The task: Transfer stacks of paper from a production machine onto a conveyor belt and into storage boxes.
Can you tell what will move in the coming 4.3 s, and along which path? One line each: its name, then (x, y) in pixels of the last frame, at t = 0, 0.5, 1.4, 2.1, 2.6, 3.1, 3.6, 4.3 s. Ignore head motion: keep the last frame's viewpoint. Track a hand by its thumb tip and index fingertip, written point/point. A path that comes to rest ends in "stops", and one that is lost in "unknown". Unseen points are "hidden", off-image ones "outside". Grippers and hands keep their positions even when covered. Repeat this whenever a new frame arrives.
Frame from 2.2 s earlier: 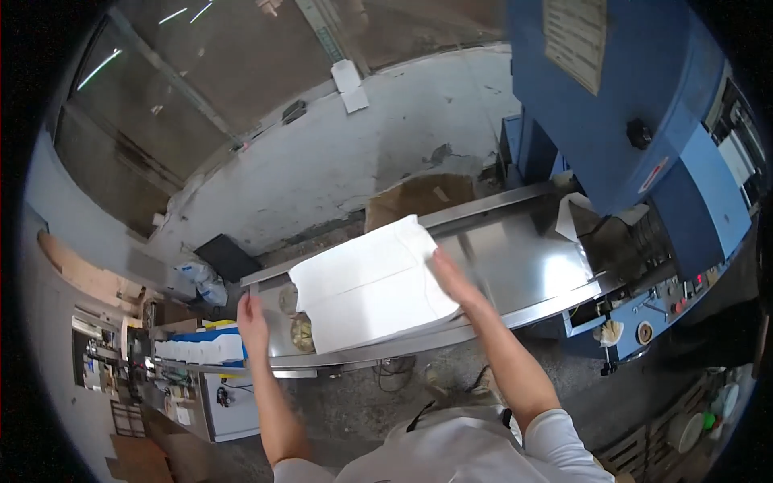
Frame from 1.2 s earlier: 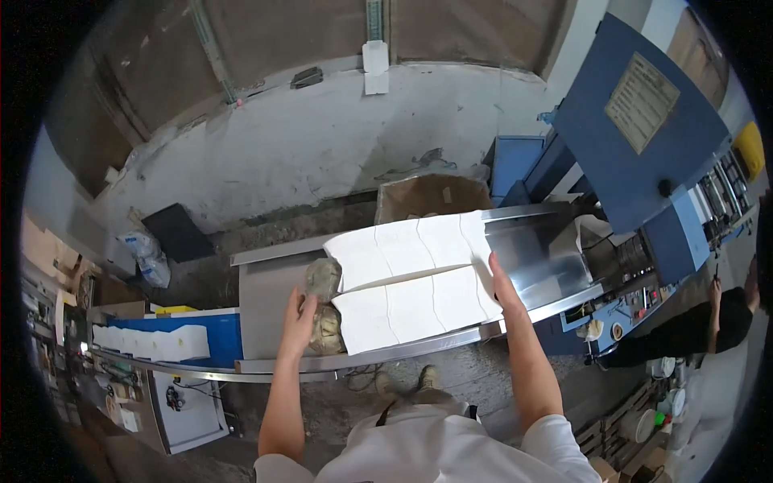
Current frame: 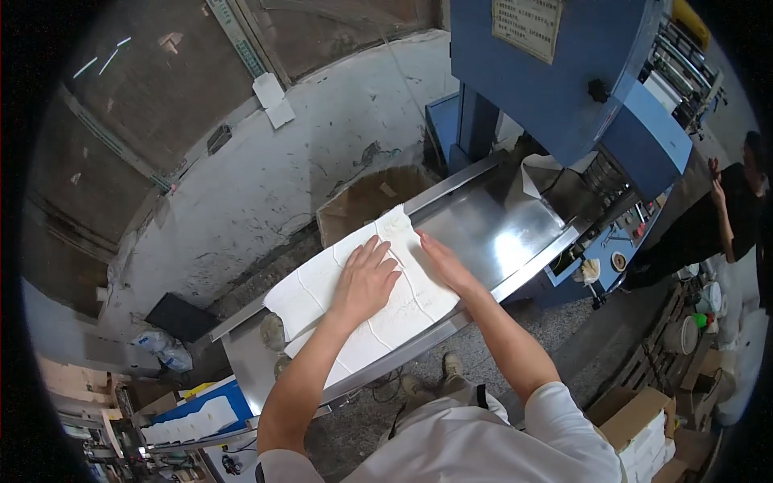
thin napkin stack with yellow logo: (432, 291) (434, 291) (439, 294) (444, 283) (454, 276) (449, 281) (447, 281) (421, 227)
thin white napkin stack: (396, 228) (400, 226) (408, 226) (424, 230) (443, 232) stops
right hand: (425, 238)/(419, 232) (408, 243)/(425, 219) (405, 248)/(432, 213) (444, 236)/(458, 206) (447, 282)/(453, 266) (457, 278)/(480, 258) (454, 282)/(471, 254) (430, 231)/(447, 224)

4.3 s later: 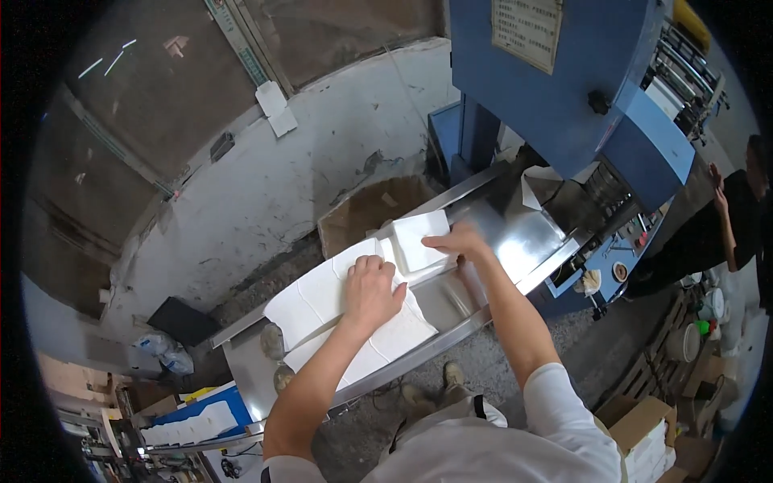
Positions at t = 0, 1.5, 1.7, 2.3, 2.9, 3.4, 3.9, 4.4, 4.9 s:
yellow tape-wrapped cylindrical weight: (284, 378) (284, 378) (284, 378) (287, 391) (294, 386) (243, 350) stops
white paper napkin stack: (306, 356) (306, 356) (306, 356) (296, 383) (270, 386) (278, 374) (303, 367) (312, 364) (308, 375)
white paper napkin stack: (400, 331) (400, 331) (400, 331) (400, 321) stops
left hand: (403, 287)/(394, 278) (282, 349)/(266, 342) (284, 393)/(265, 389) (316, 400)/(279, 367) (310, 403)/(279, 368) (249, 361)/(224, 349) (340, 366)/(305, 357) (340, 371)/(305, 354) (314, 379)/(303, 361)
right hand: (431, 244)/(448, 237) (482, 263)/(488, 246) (468, 302)/(465, 290) (435, 306)/(440, 291) (315, 397)/(292, 368) (318, 395)/(300, 367) (419, 306)/(423, 303) (416, 311)/(421, 300) (423, 301)/(425, 291)

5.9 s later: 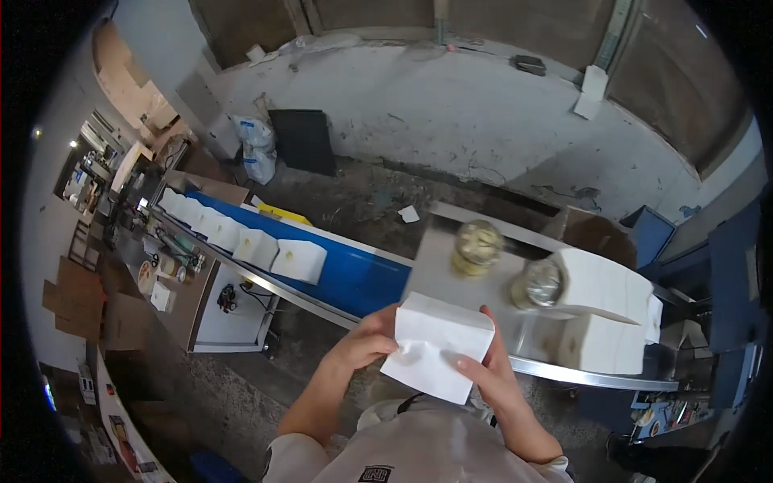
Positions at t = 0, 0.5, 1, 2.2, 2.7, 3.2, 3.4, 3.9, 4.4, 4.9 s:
white paper napkin stack: (437, 347) (342, 273) (344, 280) (338, 272) (345, 284) (321, 271) (332, 271) stops
left hand: (394, 346)/(422, 308) (334, 265)/(341, 265) (328, 274)/(327, 271) (284, 241)/(280, 241) (336, 256)/(339, 271) (307, 255)/(307, 253) (361, 278)/(371, 283) (530, 315)/(519, 330) (586, 342)/(576, 340) (584, 345)/(578, 339)
right hand: (463, 358)/(486, 310) (345, 271)/(368, 266) (354, 277)/(376, 270) (299, 262)/(314, 257) (373, 264)/(369, 281) (333, 287)/(350, 284) (421, 345)/(422, 329) (650, 355)/(645, 352) (647, 351)/(630, 350) (650, 354)/(632, 347)

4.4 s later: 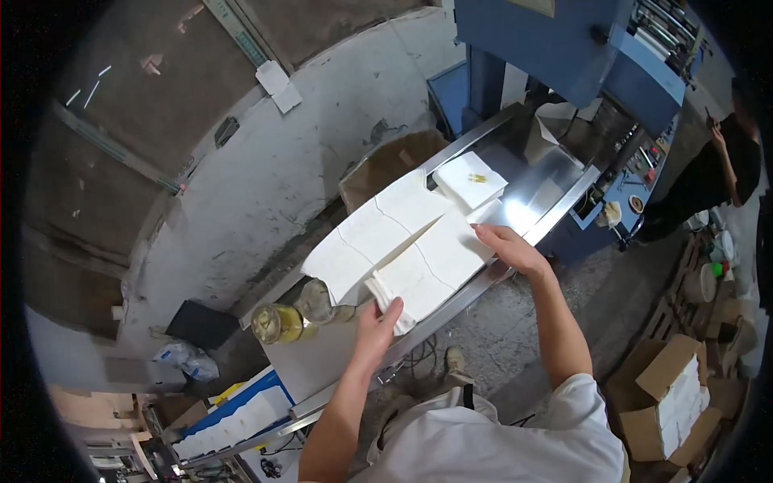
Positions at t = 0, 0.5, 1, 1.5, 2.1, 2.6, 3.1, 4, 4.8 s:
white paper napkin stack: (406, 285) (409, 284) (411, 270) (407, 289) (310, 372) (286, 362) (287, 370) (299, 364) (274, 387)
left hand: (401, 302)/(405, 300) (404, 304)/(406, 299) (427, 270)/(410, 255) (405, 296)/(396, 279) (292, 393)/(293, 369) (288, 379)/(271, 357) (275, 369)/(270, 349) (279, 371)/(293, 360) (253, 394)/(266, 377)
right hand: (482, 228)/(481, 235) (484, 229)/(476, 233) (472, 237)/(471, 235) (475, 234)/(475, 231) (377, 360)/(374, 324) (307, 394)/(304, 347) (305, 399)/(304, 346) (311, 358)/(319, 334) (261, 420)/(247, 383)

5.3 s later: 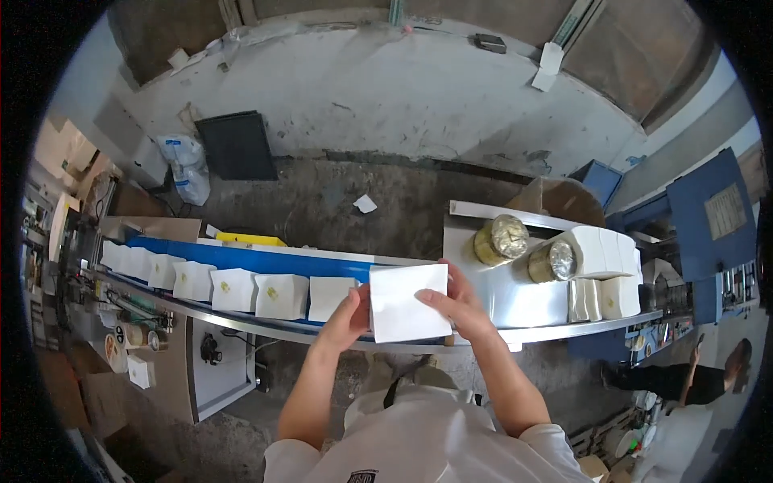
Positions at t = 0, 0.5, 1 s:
left hand: (368, 291)/(385, 282) (396, 292)/(383, 280) (396, 304)/(392, 295)
right hand: (426, 293)/(438, 266) (443, 306)/(458, 275) (459, 323)/(468, 291)

